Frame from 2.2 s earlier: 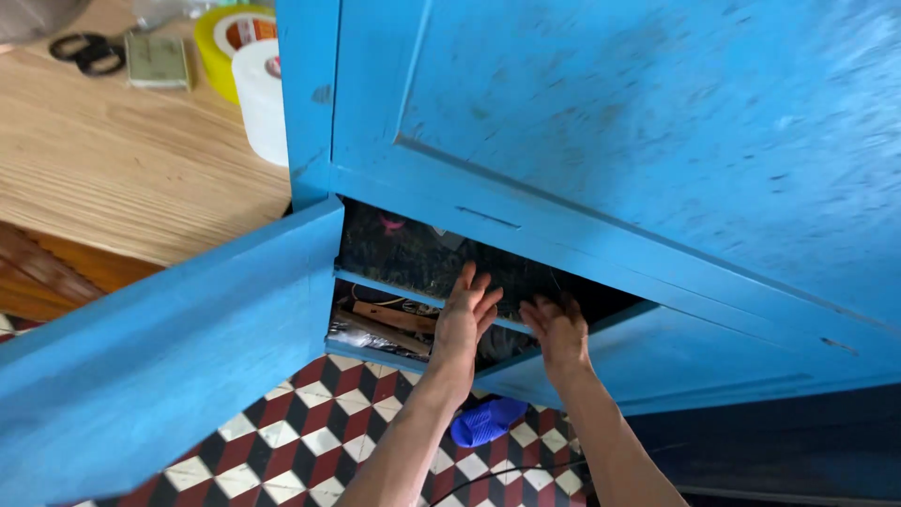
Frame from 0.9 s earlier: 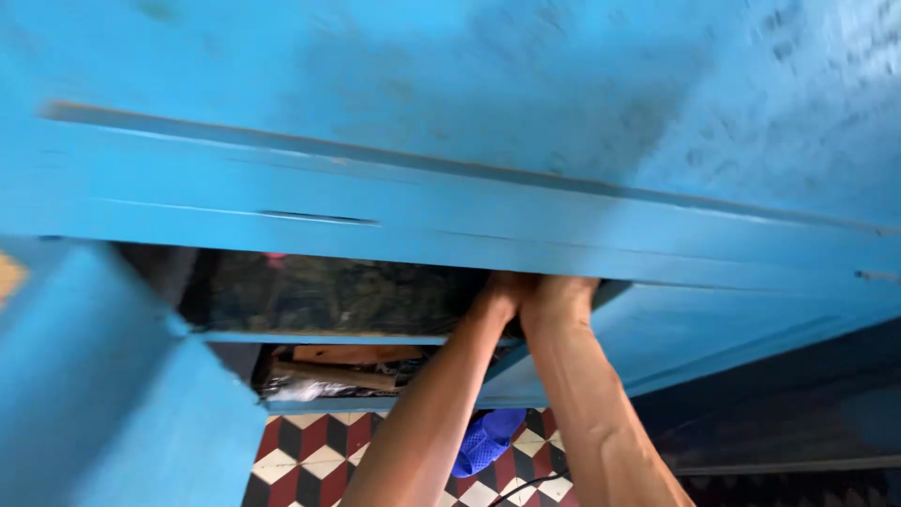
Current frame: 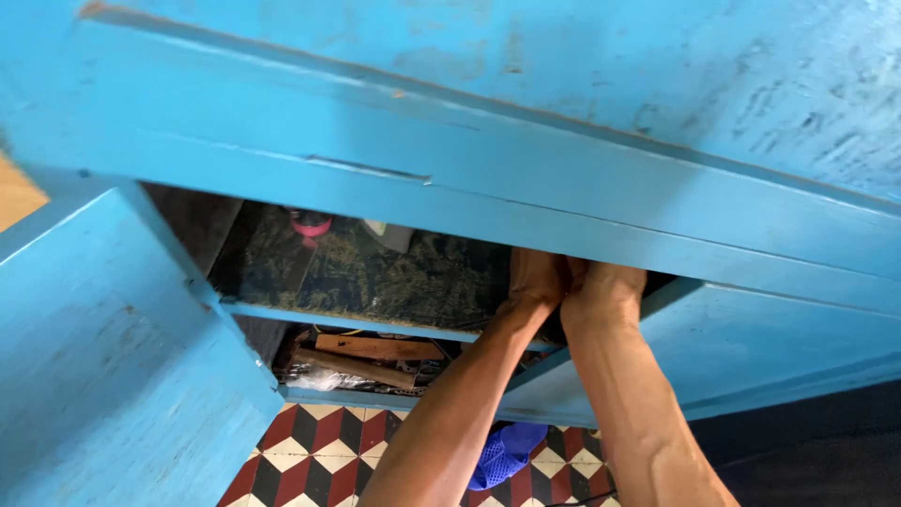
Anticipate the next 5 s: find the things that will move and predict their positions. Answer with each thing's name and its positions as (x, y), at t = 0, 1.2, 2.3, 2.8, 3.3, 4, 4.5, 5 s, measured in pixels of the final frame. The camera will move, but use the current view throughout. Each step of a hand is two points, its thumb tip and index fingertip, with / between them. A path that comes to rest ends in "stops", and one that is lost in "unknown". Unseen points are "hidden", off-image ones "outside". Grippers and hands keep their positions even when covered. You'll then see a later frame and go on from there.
left hand: (571, 246)/(565, 240) (86, 486)/(52, 404) unknown
right hand: (604, 223)/(594, 215) (548, 258)/(559, 238) unknown

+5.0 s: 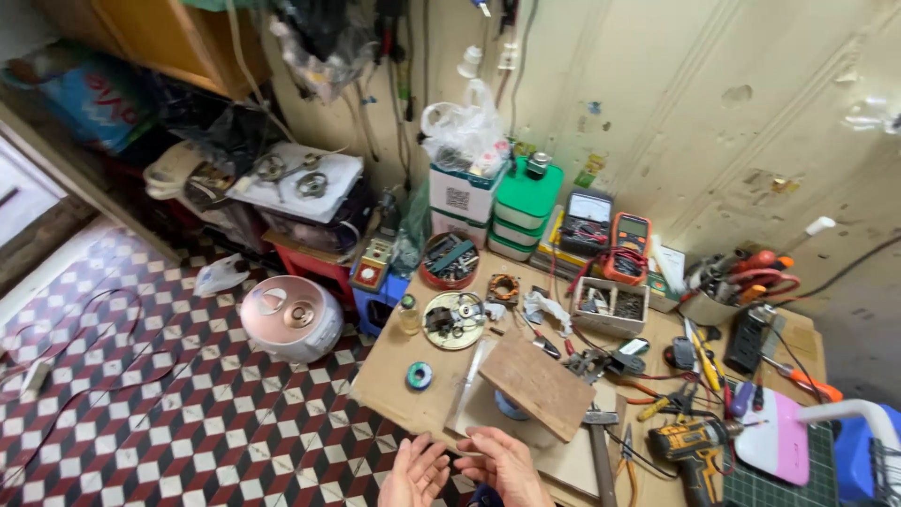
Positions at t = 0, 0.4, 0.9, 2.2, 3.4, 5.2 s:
thin small stick: (469, 453) (492, 367) hidden hidden hidden hidden
left hand: (404, 443)/(428, 440) (434, 396)/(447, 395) (460, 343)/(471, 345) unknown
right hand: (479, 439)/(471, 436) (509, 378)/(498, 378) (509, 353)/(503, 352) (438, 330)/(431, 330) (476, 343)/(473, 347) unknown

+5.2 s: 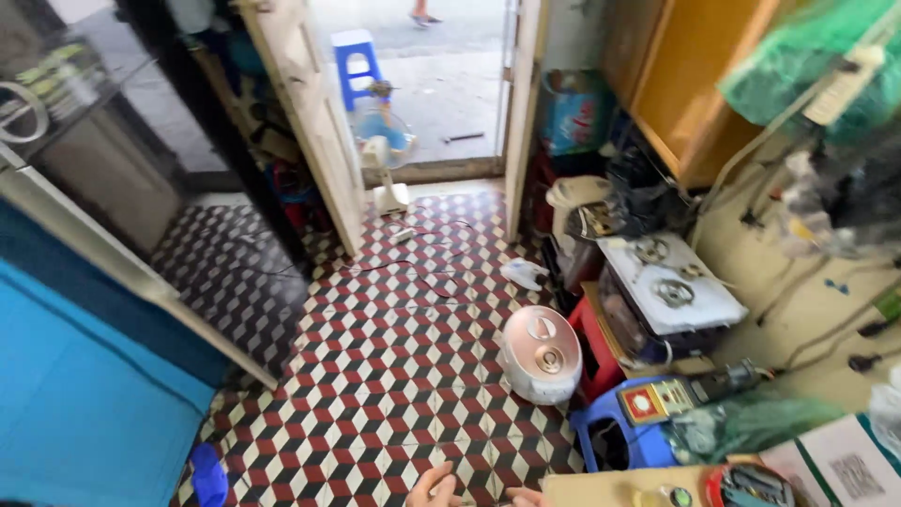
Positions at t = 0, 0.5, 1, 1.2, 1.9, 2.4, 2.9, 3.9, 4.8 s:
blue cabinet door (right-hinged): (106, 458) (106, 458) (106, 458) (106, 458) (81, 411) (79, 413) (160, 397) (111, 456) (111, 456)
green plastic bag: hidden hidden hidden hidden hidden (9, 438) (9, 438) (27, 420) outside
flat white appliance with black cord: hidden hidden hidden hidden hidden (6, 415) (6, 415) (6, 415) outside
left hand: (453, 474)/(451, 457) outside outside outside outside/(159, 503) (149, 494)/(153, 499) (167, 492)/(168, 485) outside outside

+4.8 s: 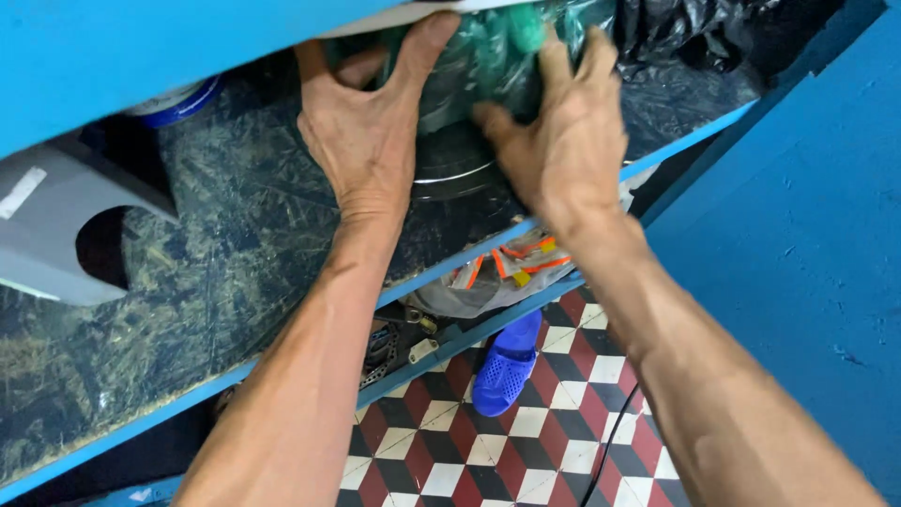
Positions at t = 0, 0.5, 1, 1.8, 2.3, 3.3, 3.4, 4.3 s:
green plastic bag: (500, 56) (508, 118) (515, 113) (524, 107) stops
flat white appliance with black cord: (422, 14) (368, 40) (339, 73) (339, 73) (339, 73) (339, 73) (339, 73) hidden
left hand: (447, 31)/(363, 18) (447, 61)/(355, 29) (393, 159)/(307, 96) (124, 248)/(20, 203) (117, 446)/(173, 394) outside/(43, 506) outside/(20, 492) outside
right hand: (490, 112)/(559, 21) (559, 193)/(595, 147) unknown

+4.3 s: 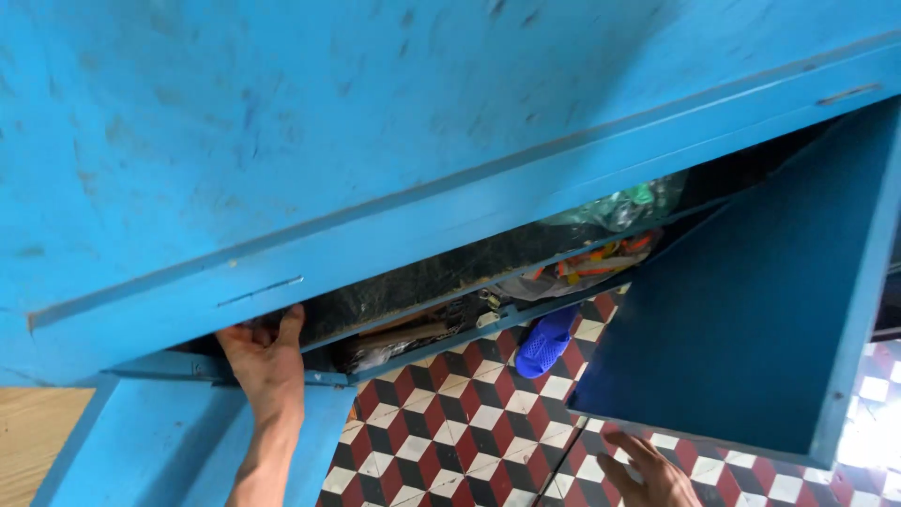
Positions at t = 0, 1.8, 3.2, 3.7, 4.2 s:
blue cabinet door (left-hinged): (176, 448) (330, 430) hidden hidden hidden
blue cabinet door (right-hinged): (746, 303) (615, 250) hidden hidden hidden
left hand: (295, 307)/(254, 287) (456, 469)/(426, 420) unknown
right hand: (605, 454)/(611, 428) (612, 278)/(589, 222) outside outside outside

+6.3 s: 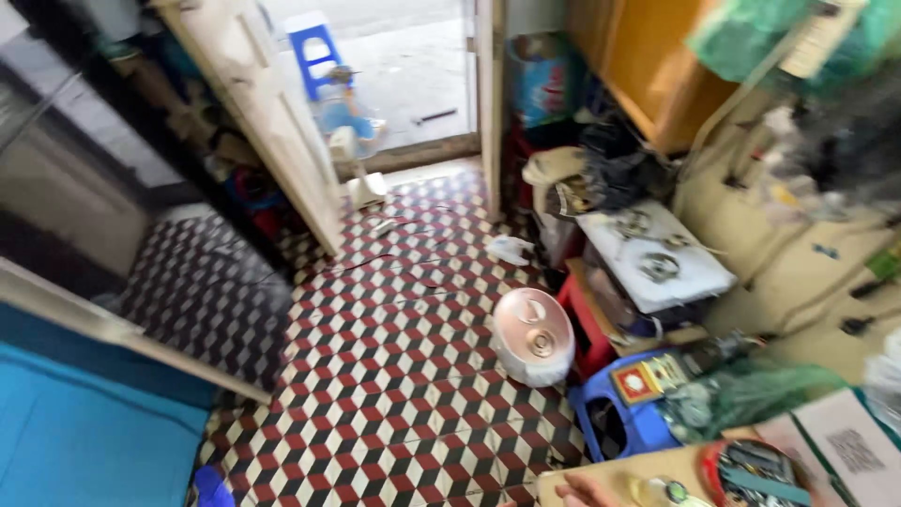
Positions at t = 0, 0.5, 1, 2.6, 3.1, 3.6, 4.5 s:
right hand: (571, 500)/(571, 477) outside outside unknown

